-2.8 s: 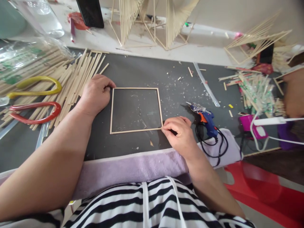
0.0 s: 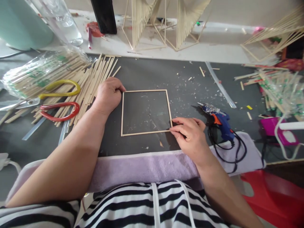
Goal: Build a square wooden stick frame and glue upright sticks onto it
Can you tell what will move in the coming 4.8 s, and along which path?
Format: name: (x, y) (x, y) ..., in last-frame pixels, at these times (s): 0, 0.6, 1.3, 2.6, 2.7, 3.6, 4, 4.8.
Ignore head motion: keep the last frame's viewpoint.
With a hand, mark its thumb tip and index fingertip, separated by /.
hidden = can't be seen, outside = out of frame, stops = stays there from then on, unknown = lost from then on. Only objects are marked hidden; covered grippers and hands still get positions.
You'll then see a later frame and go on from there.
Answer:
right hand: (172, 128)/(171, 132) (174, 128)/(170, 132) (172, 128)/(170, 132) (173, 128)/(170, 133) (172, 128)/(170, 133) (179, 126)/(177, 130) (174, 128)/(172, 132) (176, 128)/(172, 132)

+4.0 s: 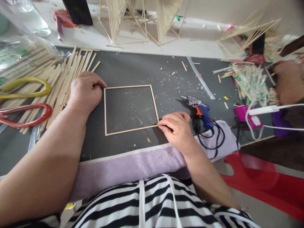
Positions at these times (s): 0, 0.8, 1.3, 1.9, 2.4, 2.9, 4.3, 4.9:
blue hot glue gun: (202, 111) (202, 111) (202, 111) (202, 111) (202, 111) (199, 110) (177, 84) (174, 85)
right hand: (161, 123)/(159, 127) (163, 123)/(159, 128) (162, 123)/(159, 128) (160, 123)/(158, 128) (158, 123)/(157, 128) (202, 113)/(205, 112) (174, 98)/(172, 89) (173, 98)/(173, 95)

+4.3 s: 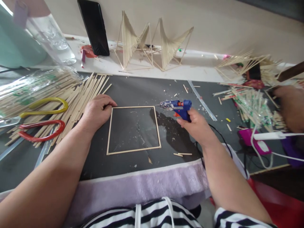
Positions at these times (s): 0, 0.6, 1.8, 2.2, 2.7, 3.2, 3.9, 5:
blue hot glue gun: (180, 106) (177, 107) (177, 107) (177, 107) (206, 110) (156, 155) (139, 157) (139, 156)
right hand: (177, 119)/(175, 110) (176, 119)/(175, 116) (176, 119)/(175, 115) (175, 119)/(175, 116) (210, 123)/(197, 123) (156, 169)/(150, 154) (137, 169)/(135, 153) (139, 167)/(134, 153)

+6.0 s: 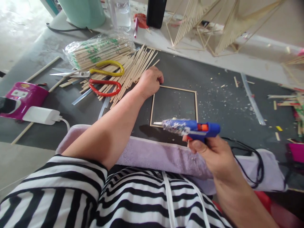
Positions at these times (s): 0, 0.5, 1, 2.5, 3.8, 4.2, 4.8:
blue hot glue gun: (196, 129) (195, 88) (179, 82) (183, 81) (242, 107) (243, 109) (244, 112)
left hand: (155, 82)/(162, 85) (150, 73)/(154, 65) (149, 74)/(155, 66) (151, 73)/(156, 67) (152, 72)/(155, 65) stops
right hand: (191, 141)/(187, 132) (190, 98)/(191, 90) (178, 92)/(176, 85) (178, 92)/(179, 85) (249, 106)/(238, 115) unknown

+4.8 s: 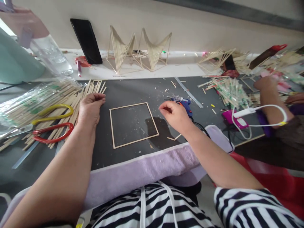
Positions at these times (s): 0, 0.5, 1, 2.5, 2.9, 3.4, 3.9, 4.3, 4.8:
left hand: (105, 101)/(104, 96) (105, 101)/(104, 96) (106, 102)/(105, 96) (98, 112)/(110, 108) (100, 113)/(111, 111) (102, 113)/(112, 111) (105, 120)/(114, 115) (105, 120)/(112, 116) (106, 115)/(107, 117)
right hand: (161, 111)/(158, 111) (154, 106)/(147, 103) (154, 106)/(146, 103) (150, 110)/(151, 110) (150, 110)/(151, 110) (150, 109)/(152, 110) (150, 109)/(152, 110) (150, 109)/(152, 110) (151, 106)/(152, 108)

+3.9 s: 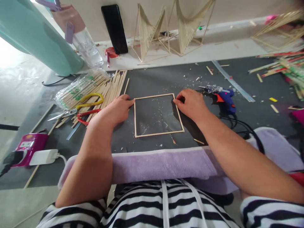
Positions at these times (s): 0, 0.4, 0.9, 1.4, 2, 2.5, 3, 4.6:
left hand: (128, 108)/(136, 104) (128, 109)/(135, 105) (130, 104)/(131, 106) (140, 118)/(140, 120) (125, 139)/(126, 144) (131, 138)/(131, 143) (132, 138)/(130, 142) (95, 141)/(98, 143)
right hand: (175, 100)/(177, 101) (175, 100)/(177, 101) (176, 97)/(178, 99) (192, 81)/(185, 91) (201, 118)/(201, 123) (192, 126)/(191, 127) (189, 127)/(188, 126) (193, 125)/(189, 120)

